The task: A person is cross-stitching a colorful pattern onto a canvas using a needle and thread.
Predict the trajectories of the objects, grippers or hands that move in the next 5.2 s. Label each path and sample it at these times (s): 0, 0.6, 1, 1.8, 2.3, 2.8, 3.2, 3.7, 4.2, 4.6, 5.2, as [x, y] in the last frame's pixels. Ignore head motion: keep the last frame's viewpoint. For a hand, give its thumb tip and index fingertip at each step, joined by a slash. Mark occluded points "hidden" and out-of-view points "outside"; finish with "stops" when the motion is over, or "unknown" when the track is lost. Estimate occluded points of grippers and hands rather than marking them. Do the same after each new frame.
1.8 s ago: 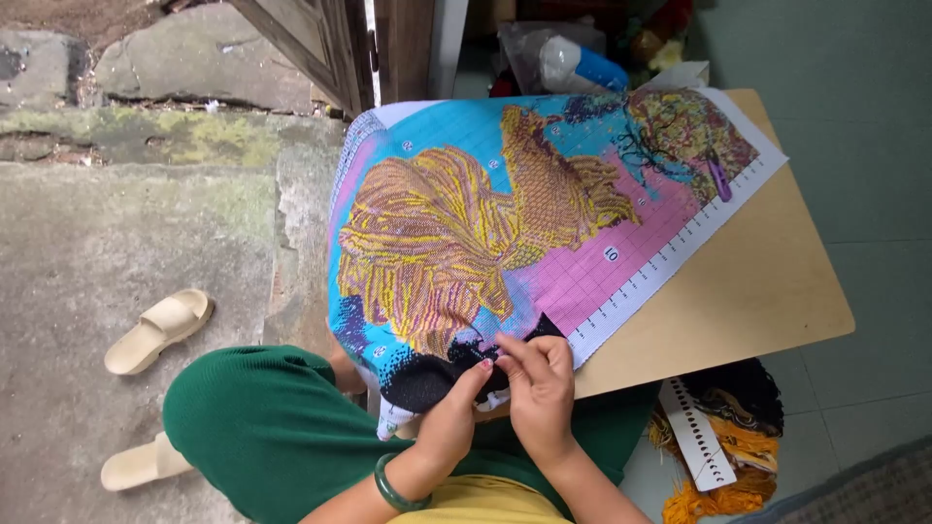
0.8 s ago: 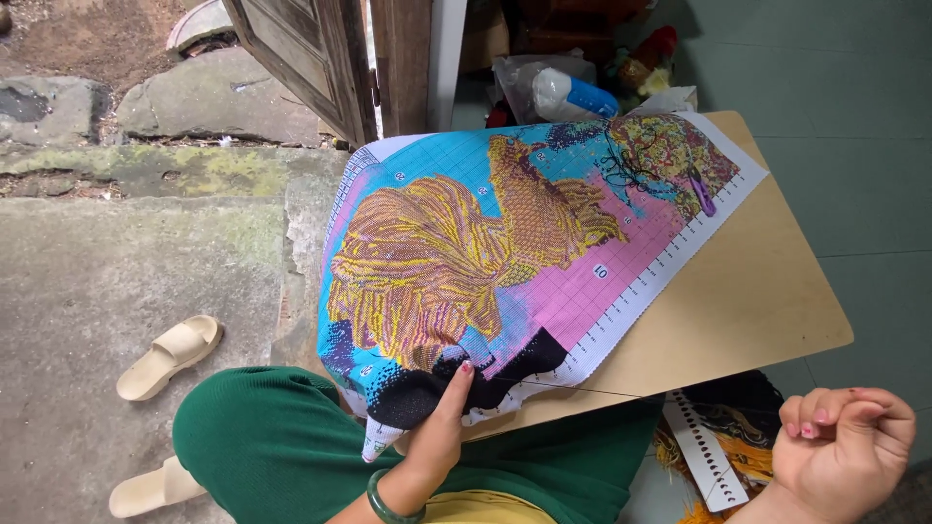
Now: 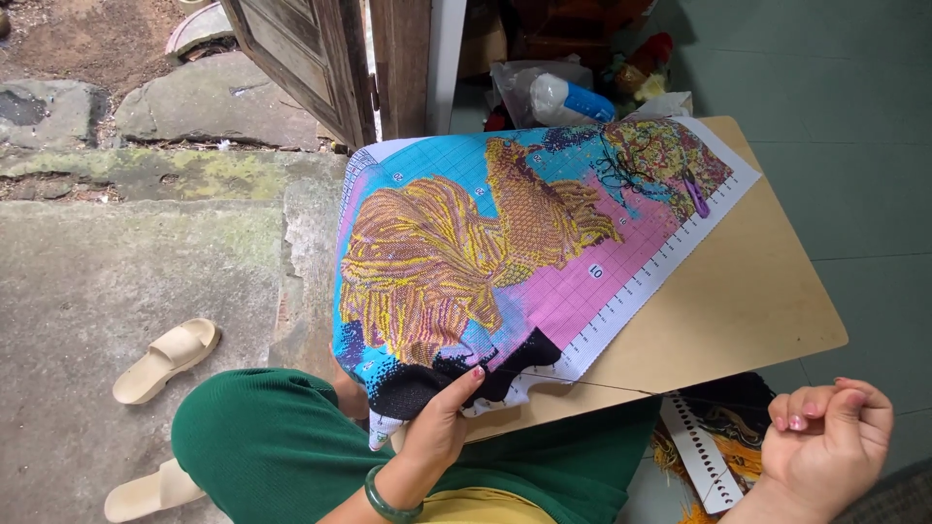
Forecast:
needle with black thread: [836, 390] [494, 400] [492, 386] [491, 380] [489, 378] [491, 376] [492, 360] [849, 423] [716, 375] [494, 389] [493, 380]
left hand: [478, 371]/[490, 362] [484, 368]/[501, 374] [479, 365]/[501, 384] [485, 369]/[502, 385] [480, 367]/[487, 362] [484, 366]/[494, 369] [487, 377]/[501, 363] [483, 400]/[488, 366] [478, 403]/[483, 367] [482, 376]/[490, 360] [483, 369]/[489, 362]
right hand: [844, 382]/[836, 392] [507, 402]/[500, 396] [502, 389]/[496, 383] [499, 386]/[497, 383] [497, 384]/[495, 390] [497, 382]/[497, 387] [500, 366]/[496, 355] [863, 408]/[862, 417] [736, 362]/[736, 361] [504, 397]/[498, 389] [501, 387]/[498, 384]

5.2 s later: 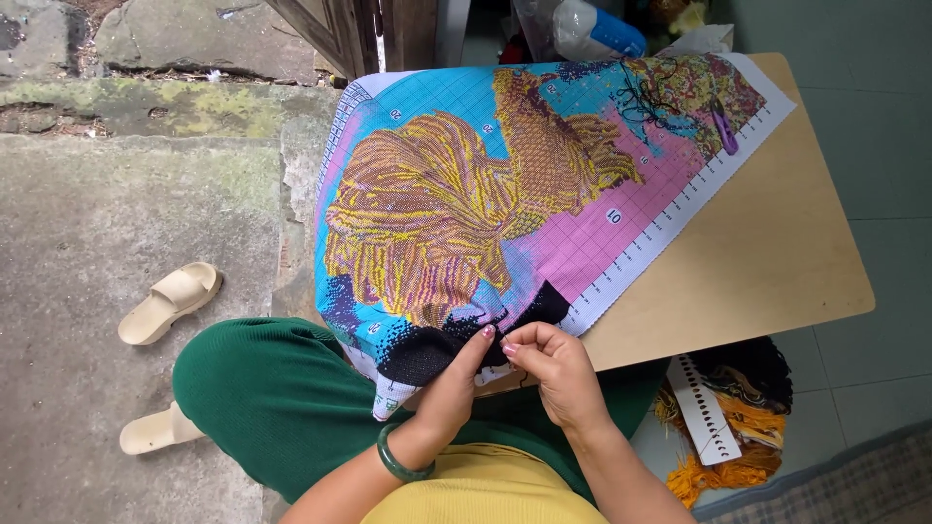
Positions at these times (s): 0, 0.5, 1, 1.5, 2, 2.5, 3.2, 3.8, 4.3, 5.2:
left hand: [490, 328]/[496, 322] [494, 333]/[512, 339] [494, 330]/[503, 322] [497, 332]/[509, 322] [496, 334]/[504, 319] [499, 333]/[510, 319] [500, 334]/[512, 328] [504, 331]/[513, 334] [500, 327]/[507, 308] [499, 328]/[502, 308]

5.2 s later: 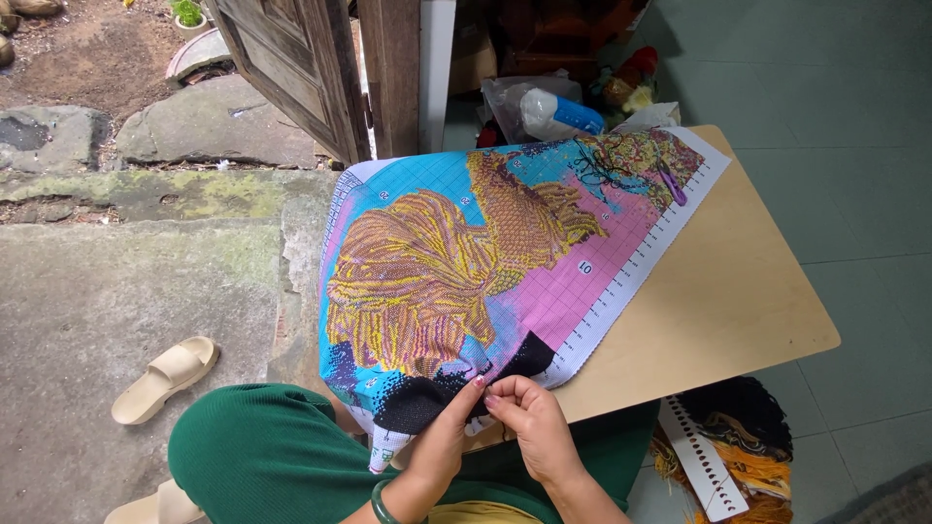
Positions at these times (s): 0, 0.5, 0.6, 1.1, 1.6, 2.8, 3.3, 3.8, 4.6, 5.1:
left hand: [479, 378]/[482, 359] [480, 377]/[480, 356] [479, 377]/[480, 357] [480, 378]/[483, 359] [480, 378]/[483, 358] [482, 379]/[485, 365] [485, 382]/[497, 385] [486, 381]/[496, 379] [483, 380]/[491, 373] [480, 378]/[484, 363]

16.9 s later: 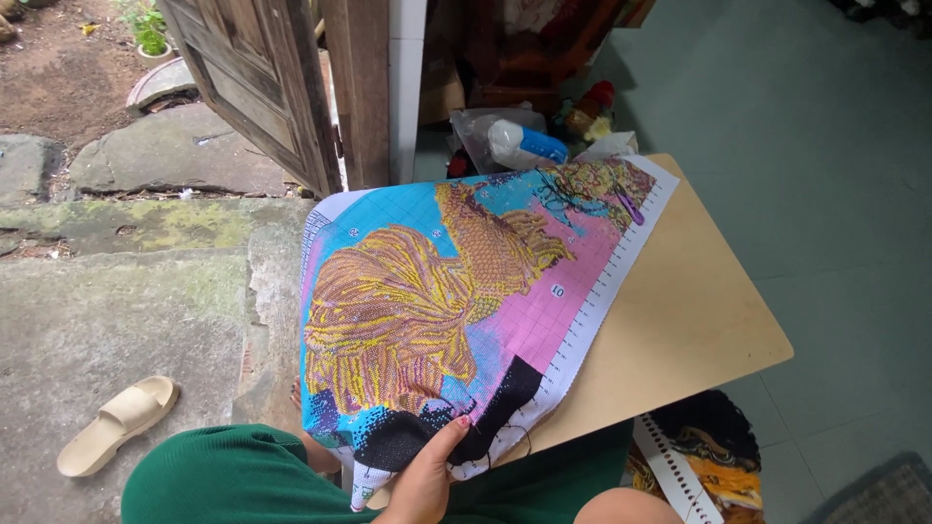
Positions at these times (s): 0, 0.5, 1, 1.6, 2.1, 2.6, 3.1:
colorful goldfish cross-stitch canvas: [465, 300] [466, 303] [456, 296] [454, 298] [443, 313] stops
needle with black thread: [478, 426] [479, 430] [471, 405] [452, 393] [508, 410] [842, 430] [849, 421]
left hand: [465, 414]/[481, 406] [467, 417]/[479, 409] [458, 398]/[475, 381] [449, 424]/[460, 401] [423, 483]/[460, 463] outside/[470, 507] [423, 437]/[465, 410]

